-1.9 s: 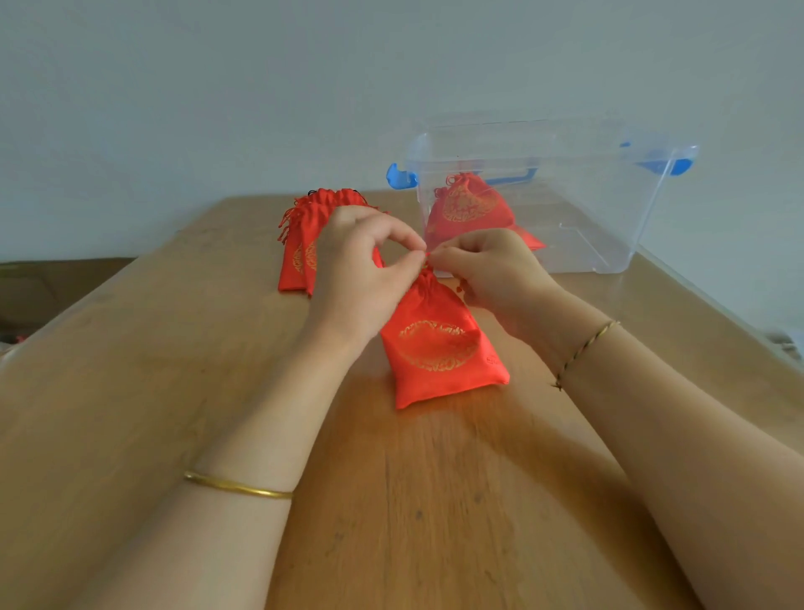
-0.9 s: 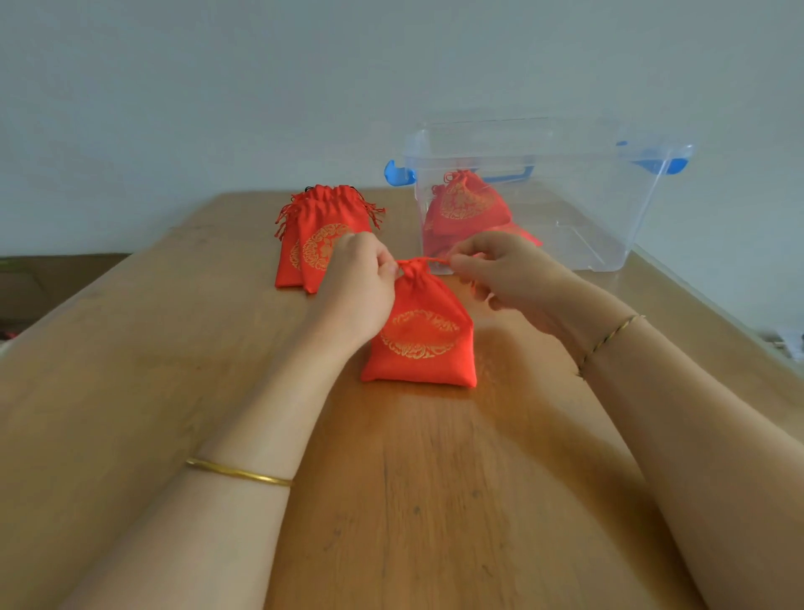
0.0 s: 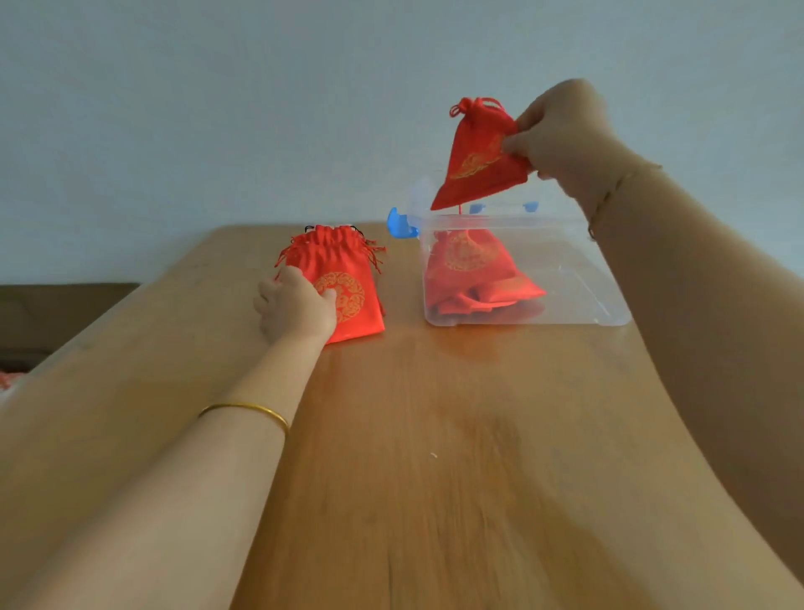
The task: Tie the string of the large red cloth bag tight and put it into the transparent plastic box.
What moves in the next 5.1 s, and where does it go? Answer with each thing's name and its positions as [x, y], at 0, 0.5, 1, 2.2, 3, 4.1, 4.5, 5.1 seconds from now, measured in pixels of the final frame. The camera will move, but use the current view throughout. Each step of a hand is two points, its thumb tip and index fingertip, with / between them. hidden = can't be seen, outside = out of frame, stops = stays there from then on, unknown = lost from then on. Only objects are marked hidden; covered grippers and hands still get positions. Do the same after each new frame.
red drawstring bag with gold emblem: [477, 160] [456, 252] stops
red drawstring bag with gold emblem: [342, 289] [350, 291] [476, 396] [444, 386] [492, 479] [502, 442] [500, 445] [451, 459]
left hand: [327, 286]/[294, 275] [332, 278]/[327, 263] [453, 361]/[458, 346] [318, 307]/[325, 334] [448, 350]/[456, 350] [428, 351]/[436, 340] [413, 343]/[430, 327] [443, 330]/[450, 293]
right hand: [507, 138]/[509, 133] [513, 192]/[492, 192] [479, 345]/[468, 323] [537, 296]/[537, 312] [491, 279]/[472, 303] [440, 358]/[438, 355] [438, 378]/[427, 359] [445, 336]/[442, 346]

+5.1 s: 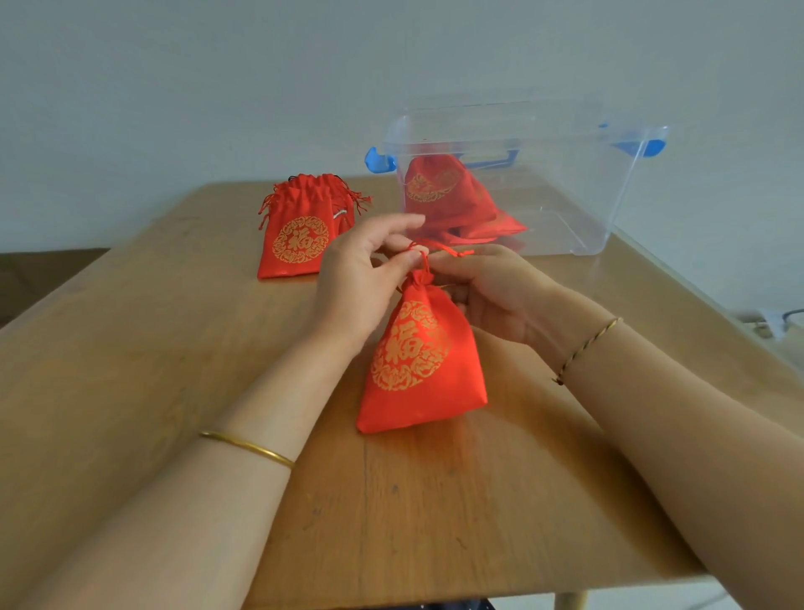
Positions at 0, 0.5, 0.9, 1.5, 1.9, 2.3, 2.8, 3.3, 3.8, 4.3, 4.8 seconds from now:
red drawstring bag with gold emblem: [421, 353] [398, 327] [403, 321] [439, 361] [440, 364] [436, 368] [391, 361] [397, 363] [412, 356] [410, 350] [387, 327]
left hand: [418, 251]/[424, 212] [378, 244]/[394, 244] [359, 248]/[367, 266] [424, 267]/[429, 270] [433, 279]/[435, 292] [420, 272]/[425, 280] [410, 268]/[412, 278] [397, 266]/[403, 270] [409, 286]/[413, 248] [411, 275]/[423, 265] [387, 264]/[388, 267]
right hand: [421, 257]/[416, 265] [456, 226]/[460, 251] [483, 204]/[490, 235] [467, 211]/[468, 241] [450, 222]/[429, 255] [428, 283]/[436, 270] [410, 293]/[419, 282] [406, 289]/[403, 281] [431, 286]/[426, 289] [429, 280]/[432, 285] [461, 277]/[452, 278]

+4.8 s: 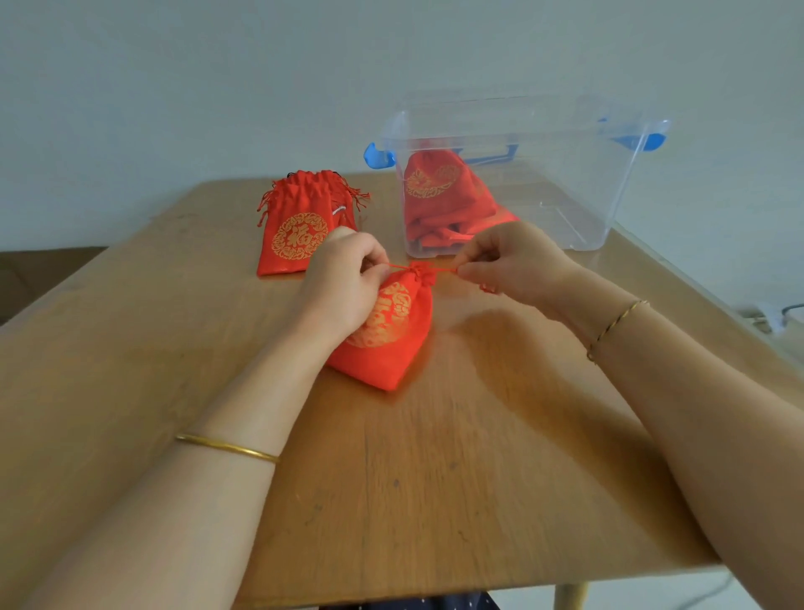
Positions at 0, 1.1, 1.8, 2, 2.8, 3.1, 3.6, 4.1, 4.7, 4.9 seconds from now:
red drawstring bag with gold emblem: [387, 323] [427, 72] [433, 156] [434, 173] stops
red drawstring bag with gold emblem: [299, 231] [299, 231] [306, 233] [321, 226] [451, 319] [444, 331] [435, 323] [418, 316] [430, 296] [425, 294]
left hand: [387, 260]/[387, 263] [321, 198]/[332, 192] [298, 239]/[258, 238] [302, 230]/[299, 224] [413, 255]/[416, 246] [391, 251]/[408, 252] [355, 243]/[378, 250] [337, 241]/[361, 245] [301, 246]/[310, 262] [293, 205]/[291, 231]
right hand: [461, 273]/[452, 274] [464, 53]/[459, 51] unknown

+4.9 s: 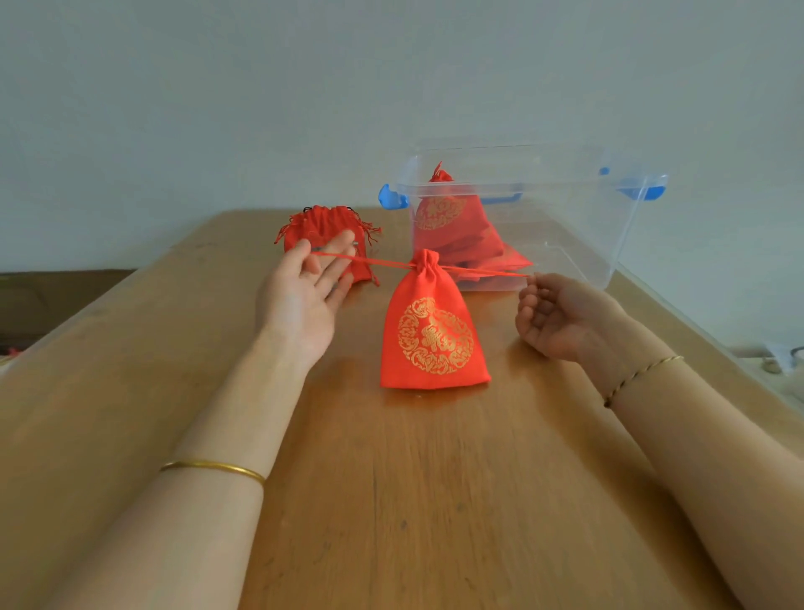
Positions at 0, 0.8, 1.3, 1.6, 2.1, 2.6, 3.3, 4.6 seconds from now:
red drawstring bag with gold emblem: [435, 331] [469, 426] [484, 401] [490, 393] [488, 382] [485, 388] [471, 379] [516, 391]
left hand: [312, 244]/[309, 269] [448, 315]/[448, 331] [427, 297]/[439, 312] [425, 298]/[439, 301] [420, 311]/[430, 289] [426, 282]/[436, 242] [410, 274]/[427, 258] [444, 302]/[452, 320]
right hand: [521, 279]/[528, 281] [444, 250]/[436, 269] [430, 314]/[416, 320] [451, 301]/[442, 284] [440, 320]/[425, 292] [426, 302]/[414, 303] [467, 269]/[475, 283] [458, 254]/[438, 285]

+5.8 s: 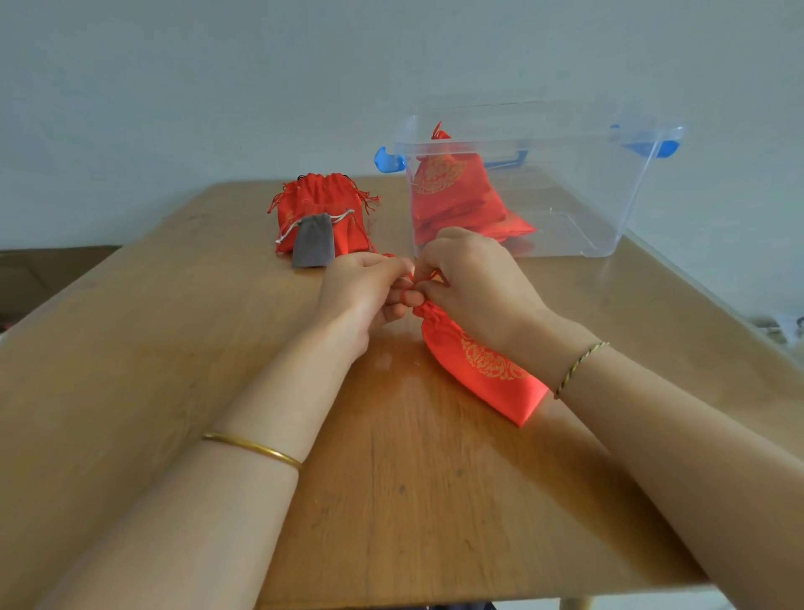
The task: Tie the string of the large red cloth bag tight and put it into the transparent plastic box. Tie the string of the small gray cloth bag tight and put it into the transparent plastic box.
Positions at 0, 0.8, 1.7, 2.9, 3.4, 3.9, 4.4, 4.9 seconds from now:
red drawstring bag with gold emblem: [487, 362] [478, 353] [441, 331] [451, 167] [447, 175] stops
small gray drawstring bag: [313, 240] [313, 240] [313, 240] [324, 233] [329, 231] [450, 278] [463, 295] [453, 282]
left hand: [404, 264]/[410, 268] [441, 267]/[441, 258] [384, 243]/[389, 251] [328, 222]/[304, 202] [332, 209]/[324, 205] [436, 260]/[434, 238] [432, 265]/[443, 256] [399, 247]/[401, 253]
right hand: [421, 282]/[419, 280] [441, 266]/[442, 276] [447, 250]/[445, 261] [459, 127]/[476, 128] [460, 72]/[451, 71] [469, 231]/[464, 259] [482, 231]/[480, 258] [500, 228]/[487, 252]

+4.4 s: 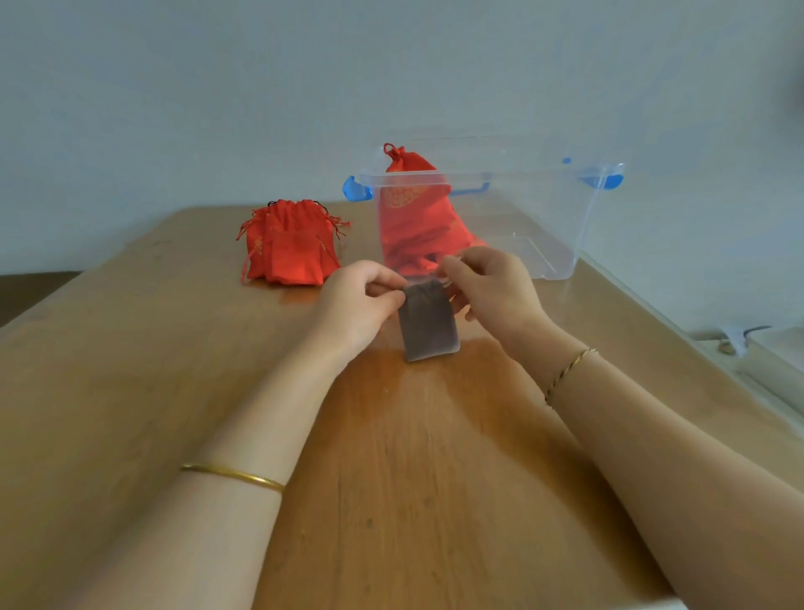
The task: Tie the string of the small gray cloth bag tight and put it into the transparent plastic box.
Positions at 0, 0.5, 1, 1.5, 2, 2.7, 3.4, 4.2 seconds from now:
small gray drawstring bag: [428, 321] [419, 308] [425, 247] [426, 323] [438, 353] [434, 350] [415, 347] [446, 315]
left hand: [399, 292]/[410, 283] [367, 275]/[369, 280] [335, 242]/[354, 261] [374, 236]/[391, 259] [424, 283]/[426, 299] [400, 274]/[407, 285] [375, 273]/[380, 263] [396, 267]/[398, 243]
right hand: [446, 259]/[445, 284] [463, 255]/[451, 278] [476, 257]/[475, 266] [462, 250]/[453, 272] [434, 237]/[418, 274] [416, 294]/[415, 283] [404, 291]/[411, 296] [444, 264]/[447, 271]

